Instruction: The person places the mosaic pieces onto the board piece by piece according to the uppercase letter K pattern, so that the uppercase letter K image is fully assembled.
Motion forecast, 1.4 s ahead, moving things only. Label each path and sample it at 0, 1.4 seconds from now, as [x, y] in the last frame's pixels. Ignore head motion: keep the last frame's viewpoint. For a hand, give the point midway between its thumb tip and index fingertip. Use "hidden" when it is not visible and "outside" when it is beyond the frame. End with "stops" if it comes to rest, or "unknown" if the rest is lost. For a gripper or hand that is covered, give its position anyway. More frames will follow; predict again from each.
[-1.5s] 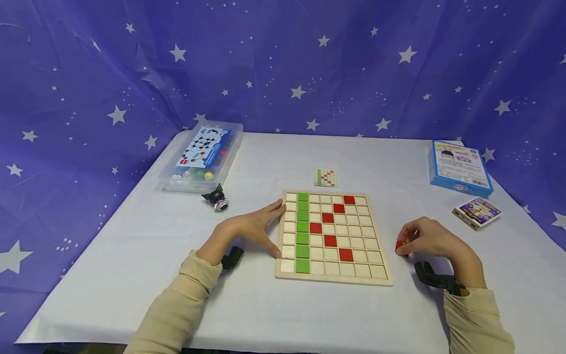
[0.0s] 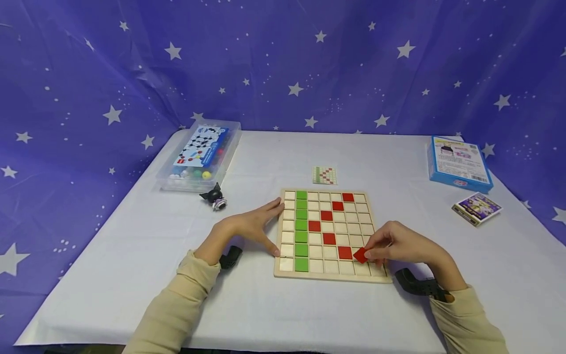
red square mosaic tile: [361, 255] [363, 270]

